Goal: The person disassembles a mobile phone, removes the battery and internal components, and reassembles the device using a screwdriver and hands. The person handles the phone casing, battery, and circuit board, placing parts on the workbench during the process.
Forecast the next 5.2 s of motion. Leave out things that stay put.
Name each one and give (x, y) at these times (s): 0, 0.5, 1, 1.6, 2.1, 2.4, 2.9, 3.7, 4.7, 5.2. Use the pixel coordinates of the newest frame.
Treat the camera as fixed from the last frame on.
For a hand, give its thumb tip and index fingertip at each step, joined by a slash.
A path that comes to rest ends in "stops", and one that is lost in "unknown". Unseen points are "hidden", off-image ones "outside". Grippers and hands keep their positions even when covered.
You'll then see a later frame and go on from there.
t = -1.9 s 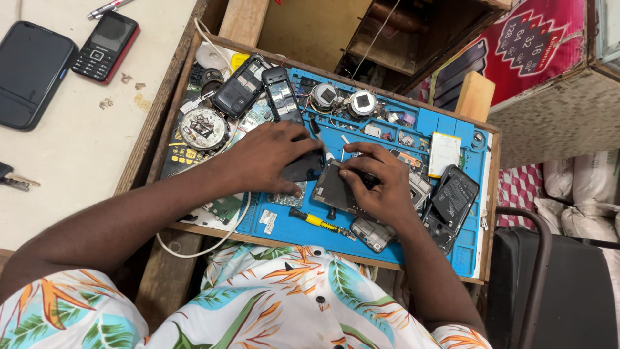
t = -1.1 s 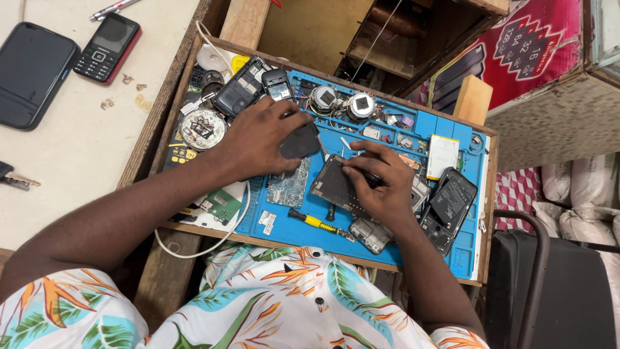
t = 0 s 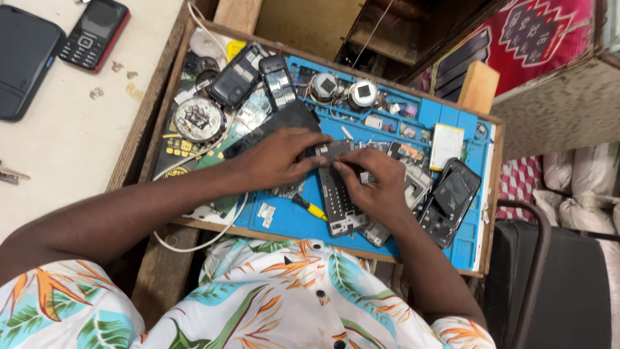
dark perforated metal phone plate: (339, 189) (337, 196) (338, 198) (336, 198) (337, 200) (336, 200) (336, 200) (336, 202) (347, 187) (383, 171)
yellow and black screwdriver: (314, 209) (314, 209) (314, 209) (314, 209) (314, 209) (314, 209) (314, 209) (314, 209) (314, 209) (317, 235)
left hand: (325, 166)/(330, 138) (311, 183)/(326, 149) (314, 151)/(323, 148) (317, 156)/(324, 145) (316, 158)/(317, 143) (317, 158)/(309, 141) (316, 157)/(309, 142) (316, 157)/(305, 141) (322, 137)/(312, 125) (313, 225)/(329, 206)
right hand: (340, 162)/(341, 155) (326, 169)/(324, 161) (324, 170)/(323, 163) (321, 174)/(321, 167) (323, 176)/(318, 165) (325, 179)/(319, 169) (320, 172)/(320, 164) (321, 177)/(319, 168) (345, 160)/(344, 154) (389, 139)/(388, 135)

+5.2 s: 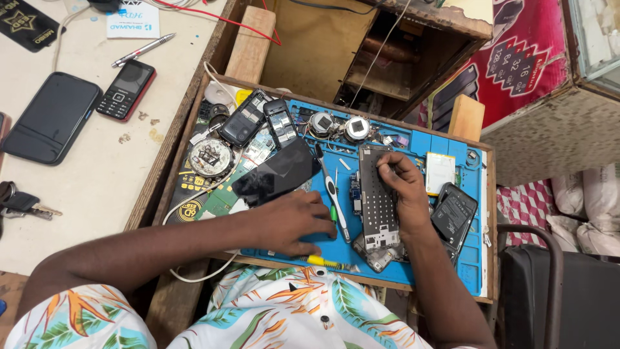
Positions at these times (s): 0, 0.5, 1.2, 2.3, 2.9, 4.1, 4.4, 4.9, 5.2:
black phone screen panel: (277, 174) (277, 174) (277, 174) (281, 156) (273, 165) (286, 162) (281, 172) (275, 171) (274, 170)
dark perforated metal phone plate: (379, 198) (373, 192) (378, 188) (351, 225) (339, 221) (338, 229) stops
yellow and black screwdriver: (320, 261) (326, 251) (336, 217) (354, 161) stops
green and black screwdriver: (333, 212) (333, 212) (340, 197) (359, 156) stops
white and gray toothbrush: (331, 190) (331, 190) (336, 180) (364, 146) stops
left hand: (316, 252)/(331, 233) (314, 257)/(325, 234) (314, 211)/(326, 203) (310, 204)/(311, 189) (304, 207)/(323, 182) (305, 208)/(320, 189) (300, 211)/(333, 182) (299, 206)/(336, 184) (304, 195)/(333, 186)
right hand: (382, 169)/(381, 165) (378, 166)/(378, 162) (383, 162)/(383, 159) (349, 203)/(348, 202) (349, 199)/(348, 194) (328, 207)/(329, 201) (320, 208)/(322, 202) (320, 214)/(321, 208) (321, 214)/(320, 207)

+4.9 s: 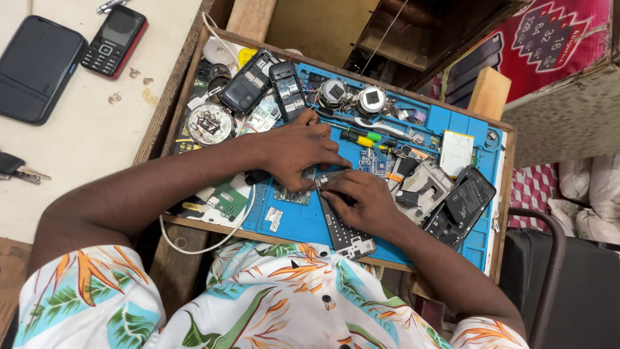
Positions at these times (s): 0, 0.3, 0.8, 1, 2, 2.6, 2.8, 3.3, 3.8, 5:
left hand: (304, 187)/(344, 166) (310, 176)/(341, 168) (325, 180)/(341, 168) stops

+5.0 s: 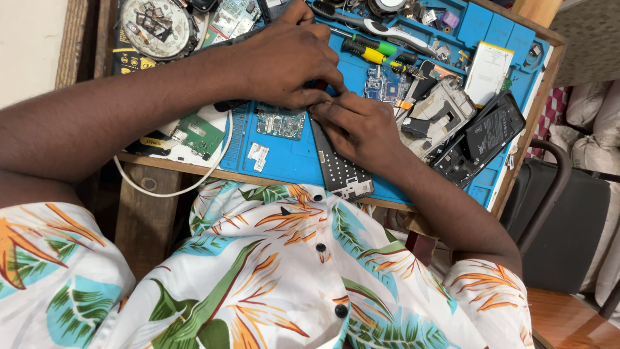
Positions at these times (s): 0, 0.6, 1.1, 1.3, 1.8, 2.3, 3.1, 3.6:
left hand: (323, 101)/(334, 90) (323, 103)/(333, 91) (322, 102)/(334, 91) (321, 104)/(336, 92) (326, 106)/(337, 93) (326, 105)/(333, 94) (325, 106)/(324, 96) (318, 102)/(322, 96)
right hand: (321, 121)/(316, 111) (319, 120)/(318, 110) (321, 124)/(316, 114) (326, 131)/(316, 124) (332, 151)/(320, 144) (326, 142)/(318, 135) (326, 148)/(319, 142) (317, 123)/(315, 117)

